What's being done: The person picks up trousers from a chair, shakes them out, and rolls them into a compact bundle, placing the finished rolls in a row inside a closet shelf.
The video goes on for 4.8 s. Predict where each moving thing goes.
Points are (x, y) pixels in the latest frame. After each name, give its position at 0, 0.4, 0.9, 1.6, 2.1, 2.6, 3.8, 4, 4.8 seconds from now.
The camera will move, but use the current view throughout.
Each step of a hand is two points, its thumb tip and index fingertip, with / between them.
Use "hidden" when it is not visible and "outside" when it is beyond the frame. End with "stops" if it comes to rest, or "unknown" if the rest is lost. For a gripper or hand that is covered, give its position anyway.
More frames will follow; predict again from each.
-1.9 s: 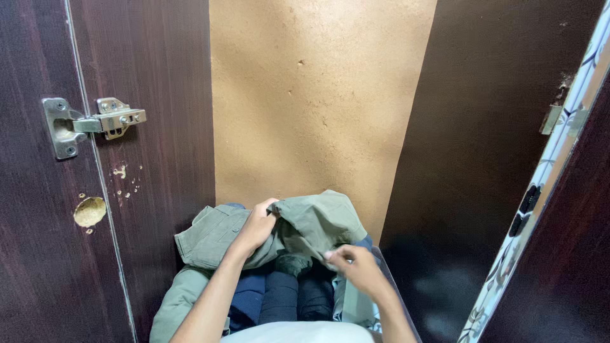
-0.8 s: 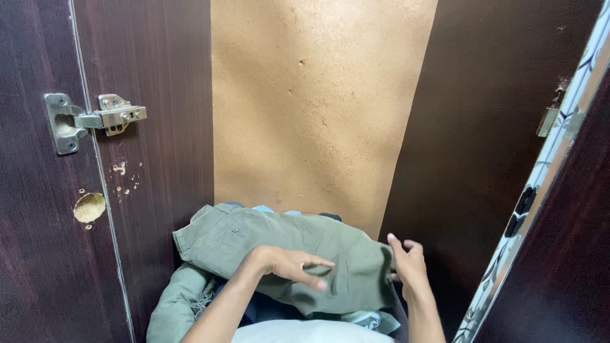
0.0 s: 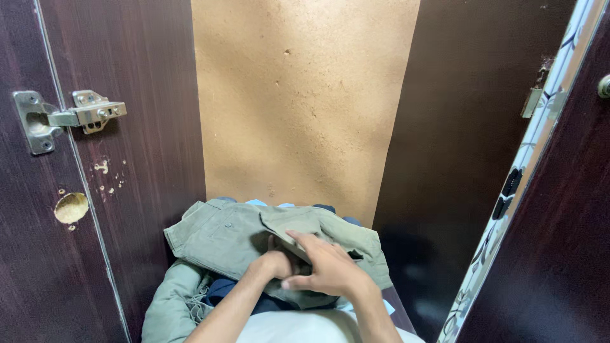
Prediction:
olive green trousers: (276, 244) (281, 248) (270, 250) (270, 253) (272, 250) (287, 246) (276, 232) stops
left hand: (297, 273)/(304, 260) (311, 234)/(310, 225) (281, 206)/(302, 221) (294, 213)/(293, 214) (285, 202)/(283, 200) (334, 282)/(341, 233) (301, 235)/(303, 226) (298, 229)/(302, 220) (318, 268)/(307, 258)
right hand: (285, 286)/(290, 231) (371, 229)/(380, 230) (299, 266)/(295, 240) (312, 266)/(295, 250) (324, 285)/(331, 254) (376, 249)/(387, 237) (335, 275)/(336, 230) (339, 256)/(341, 232) (341, 260)/(336, 256)

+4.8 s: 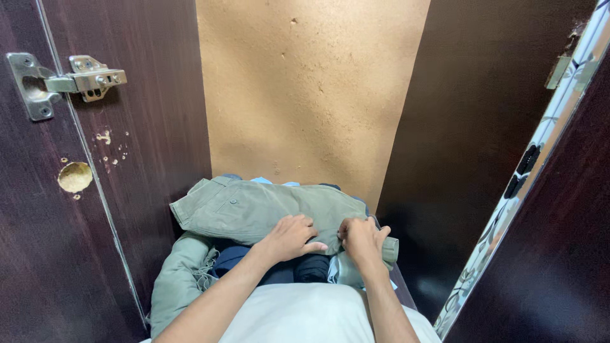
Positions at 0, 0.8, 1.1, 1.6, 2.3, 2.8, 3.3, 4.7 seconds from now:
olive green trousers: (281, 213) (285, 217) (288, 218) (290, 218) (292, 220) (301, 219) (300, 219) (319, 217)
left hand: (322, 249)/(312, 239) (205, 199)/(195, 193) (201, 201)/(201, 201) (216, 200)/(208, 202) (223, 206)/(215, 183) (249, 203)/(246, 196) (241, 206)/(221, 193) (279, 212)/(275, 207)
right hand: (346, 241)/(341, 237) (312, 251)/(320, 245) (315, 248)/(320, 244) stops

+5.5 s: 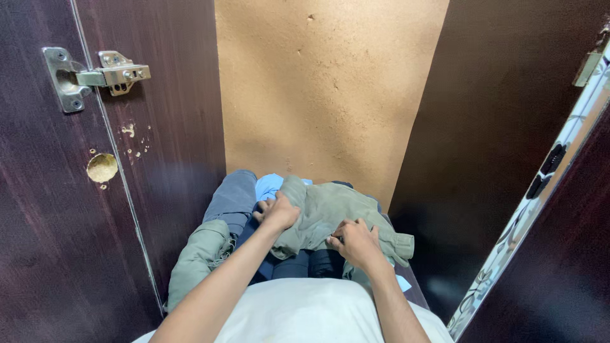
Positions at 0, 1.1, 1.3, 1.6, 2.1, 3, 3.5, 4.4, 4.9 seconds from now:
olive green trousers: (332, 215) (341, 211) (343, 210) (349, 213) (348, 212) (326, 215) (315, 213) (311, 195) (393, 190)
left hand: (298, 210)/(278, 195) (319, 212)/(299, 205) (318, 208)/(302, 202) (313, 181)/(326, 192) (319, 190)/(317, 190) (301, 184)/(312, 191) (289, 189)/(306, 191) (311, 181)/(304, 176) (384, 174)/(385, 177)
right hand: (328, 243)/(332, 243) (327, 223)/(325, 212) (321, 222)/(320, 211) (316, 223)/(337, 211) (334, 220)/(344, 201) (314, 224)/(331, 234) (311, 225)/(323, 219) (330, 205)/(331, 202) (390, 199)/(416, 199)

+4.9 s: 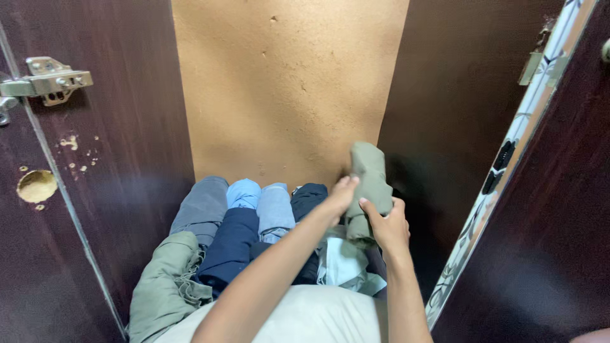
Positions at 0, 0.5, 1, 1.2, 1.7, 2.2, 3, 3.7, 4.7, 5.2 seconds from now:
olive green trousers: (368, 191) (369, 213) (368, 218) (369, 225) (367, 224) (369, 218) (356, 215) stops
light blue garment: hidden hidden hidden hidden hidden outside outside outside outside (389, 182)
left hand: (357, 176)/(359, 179) (369, 211)/(355, 203) (368, 231)/(366, 220) (366, 242)/(367, 226) (357, 260)/(352, 229) (338, 275)/(354, 226) (457, 325)/(434, 305) outside outside (363, 194)/(380, 153)
right hand: (361, 202)/(387, 199) (373, 220)/(387, 219) (374, 230)/(379, 242) (379, 237)/(376, 244) (372, 238)/(381, 246) (378, 243)/(381, 235) (458, 314)/(460, 317) outside outside (407, 195)/(412, 165)

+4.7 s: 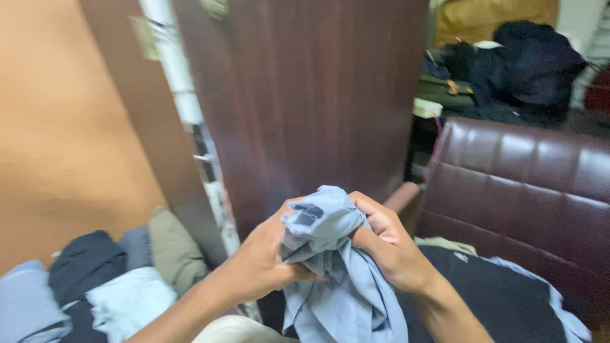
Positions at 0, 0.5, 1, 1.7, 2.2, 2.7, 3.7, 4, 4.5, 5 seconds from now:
light blue garment: (335, 262) outside outside outside outside outside outside outside outside outside
left hand: (320, 280)/(322, 210) outside outside outside outside outside outside/(1, 331) outside outside outside
right hand: (346, 232)/(331, 218) outside outside (37, 249)/(26, 246) (78, 217)/(78, 197) outside (26, 217)/(6, 224) (29, 241)/(46, 239) outside/(43, 319) (82, 226)/(80, 204)

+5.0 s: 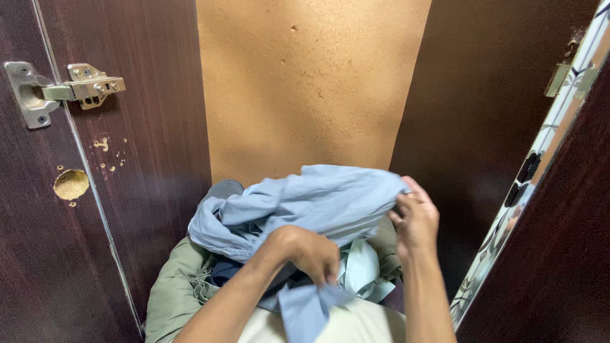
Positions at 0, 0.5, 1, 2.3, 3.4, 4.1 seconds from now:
light blue garment: (295, 214) (283, 232) (275, 226) (285, 226) (286, 232) (281, 244)
left hand: (318, 288)/(330, 288) (261, 202)/(256, 172) (281, 182)/(294, 166) (316, 178)/(309, 167) (226, 154)/(220, 148) (292, 183)/(298, 173)
right hand: (397, 199)/(398, 184) (375, 186)/(390, 161) (341, 210)/(352, 183) (367, 185)/(363, 193) (365, 200)/(359, 195) (341, 229)/(348, 216)

